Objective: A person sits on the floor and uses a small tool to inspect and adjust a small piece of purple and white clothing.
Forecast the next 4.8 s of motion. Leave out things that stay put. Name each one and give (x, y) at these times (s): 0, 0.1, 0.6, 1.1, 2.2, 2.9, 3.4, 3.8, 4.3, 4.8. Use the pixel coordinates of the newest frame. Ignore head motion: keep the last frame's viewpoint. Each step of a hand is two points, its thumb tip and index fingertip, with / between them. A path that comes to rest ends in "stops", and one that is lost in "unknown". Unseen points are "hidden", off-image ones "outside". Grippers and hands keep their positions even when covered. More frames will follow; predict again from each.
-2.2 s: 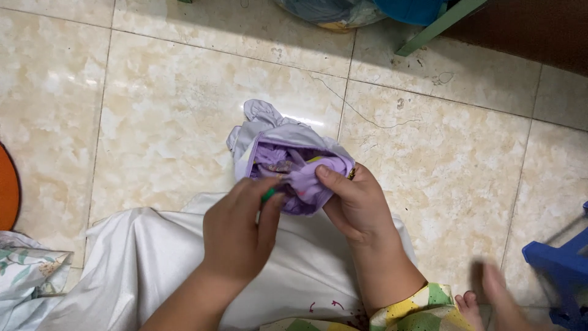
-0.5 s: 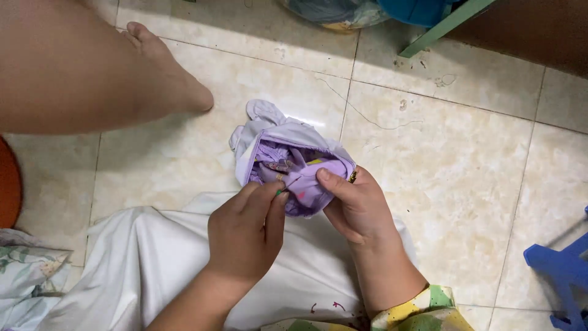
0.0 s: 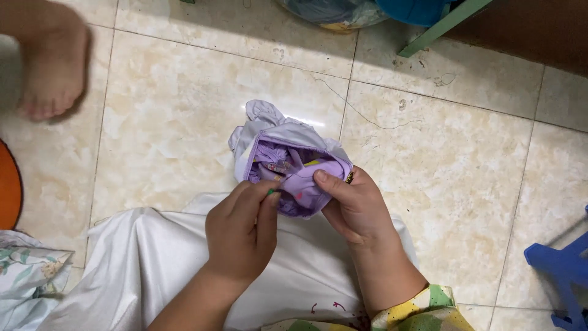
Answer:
small green-handled seam ripper: (271, 192) (271, 191) (278, 191) (276, 187) (289, 205) (278, 196) (279, 196) (260, 197) (279, 197) (279, 194)
left hand: (274, 195)/(280, 184) (273, 196)/(279, 183) (277, 194)/(281, 180) (277, 191)/(281, 180) (300, 206)/(299, 199) (277, 198)/(279, 186) (279, 199)/(280, 187) (262, 201)/(266, 186) (277, 199)/(281, 185) (278, 197)/(283, 183)
right hand: (320, 177)/(311, 168) (320, 177)/(312, 168) (321, 177)/(311, 165) (317, 179)/(310, 172) (312, 183)/(309, 169) (315, 185)/(319, 172) (314, 186)/(317, 176) (314, 186)/(317, 172) (321, 185)/(324, 170) (319, 186)/(323, 171)

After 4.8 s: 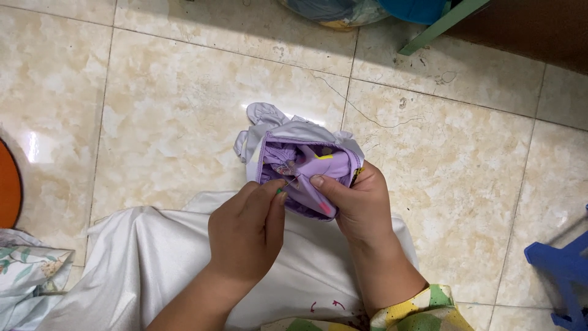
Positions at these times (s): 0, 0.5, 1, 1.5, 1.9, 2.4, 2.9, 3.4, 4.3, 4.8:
small green-handled seam ripper: (279, 191) (281, 191) (274, 189) (280, 193) (275, 192) (250, 176) (250, 194) (237, 206) (280, 199) (281, 197)
left hand: (278, 194)/(283, 181) (279, 194)/(284, 182) (274, 192)/(280, 180) (279, 196)/(283, 185) (275, 196)/(281, 181) (271, 172)/(269, 155) (277, 185)/(274, 184) (251, 180)/(251, 188) (280, 207)/(289, 189) (281, 206)/(289, 188)
right hand: (319, 183)/(323, 168) (320, 183)/(323, 167) (318, 185)/(322, 167) (320, 184)/(323, 169) (315, 187)/(317, 172) (329, 172)/(322, 158) (358, 153)/(361, 136) (337, 156)/(329, 156) (335, 163)/(319, 169) (335, 163)/(320, 167)

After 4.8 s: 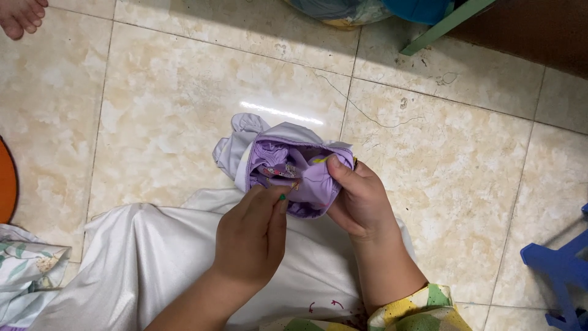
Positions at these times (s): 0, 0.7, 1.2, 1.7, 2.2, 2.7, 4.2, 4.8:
left hand: (283, 205)/(291, 188) (283, 197)/(289, 181) (284, 200)/(292, 182) (273, 202)/(283, 184) (284, 201)/(289, 182) (286, 196)/(289, 179) (280, 194)/(286, 179) (276, 197)/(284, 182)
right hand: (337, 164)/(322, 167) (331, 166)/(322, 168) (334, 164)/(321, 166) (334, 162)/(314, 163) (334, 163)/(316, 157) (336, 162)/(313, 156) (334, 167)/(321, 160) (339, 169)/(322, 157)

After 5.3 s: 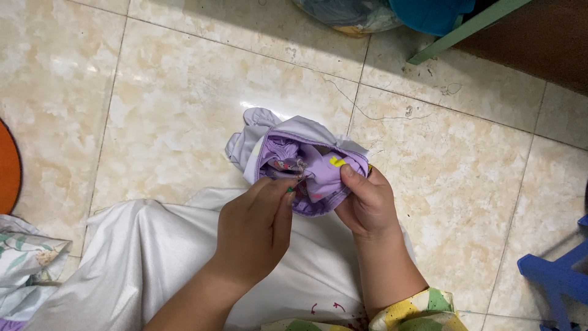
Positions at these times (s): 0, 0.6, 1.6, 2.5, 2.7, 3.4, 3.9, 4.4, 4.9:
small green-handled seam ripper: (290, 189) (290, 190) (284, 177) (302, 188) (300, 189) (296, 187) (301, 186) (300, 186) (88, 217)
left hand: (289, 197)/(297, 182) (289, 197)/(298, 180) (302, 175)/(307, 184) (295, 202)/(300, 186) (296, 197)/(298, 185) (289, 200)/(300, 187) (296, 196)/(302, 182) (295, 196)/(301, 183) (61, 222)/(79, 197)
right hand: (346, 173)/(330, 163) (347, 175)/(331, 164) (352, 165)/(329, 158) (338, 176)/(332, 157) (338, 176)/(335, 164) (335, 178)/(332, 162) (339, 176)/(335, 158) (335, 178)/(333, 160) (340, 172)/(335, 157)

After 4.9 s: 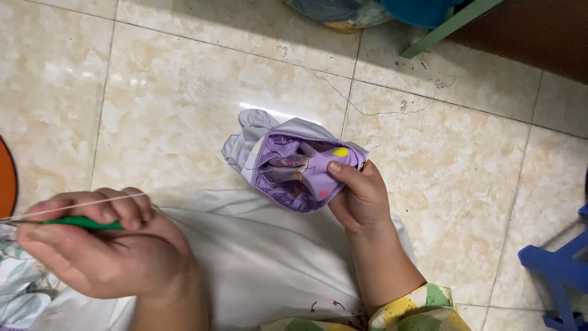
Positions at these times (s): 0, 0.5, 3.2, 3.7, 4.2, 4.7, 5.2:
small purple and white garment: (295, 161) (295, 162) (311, 162) (313, 162) (324, 198) (304, 193) (302, 173)
small green-handled seam ripper: (78, 222) (271, 183) hidden hidden (382, 145) (303, 174) (231, 162)
left hand: (51, 229)/(69, 203) (287, 176)/(285, 174) unknown
right hand: (334, 170)/(329, 155) (328, 174)/(325, 164) (320, 192)/(329, 201) (311, 202)/(333, 201) (378, 156)/(394, 134) (332, 193)/(336, 181) (365, 161)/(353, 162)

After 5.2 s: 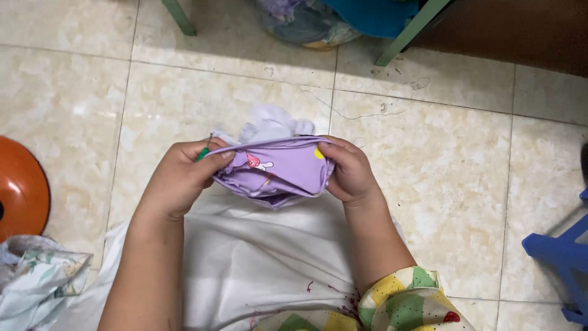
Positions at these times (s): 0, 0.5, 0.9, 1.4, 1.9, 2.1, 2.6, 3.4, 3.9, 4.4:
small purple and white garment: (273, 164) (270, 181) (253, 168) (286, 174) (296, 207) (257, 182) (261, 196) (227, 165) (238, 153) (236, 149)
small green-handled seam ripper: (204, 152) (198, 173) (284, 223) (221, 163) (237, 176) (187, 194) (160, 172) (162, 160) (181, 170) (172, 166)
left hand: (229, 156)/(230, 167) (225, 168)/(231, 176) (281, 200)/(290, 186) (246, 161)/(249, 145) (255, 195)/(259, 182) (205, 205)/(200, 206) (183, 186)/(182, 182) (173, 158)/(171, 164) (190, 166)/(189, 170) (181, 161)/(180, 164)
right hand: (327, 148)/(316, 149) (319, 157)/(318, 159) (319, 135)/(303, 163) (323, 189)/(307, 170) (340, 187)/(329, 178) (317, 149)/(306, 150) (328, 174)/(316, 161) (254, 109)/(261, 95) (243, 152)/(246, 153) (345, 110)/(339, 117)

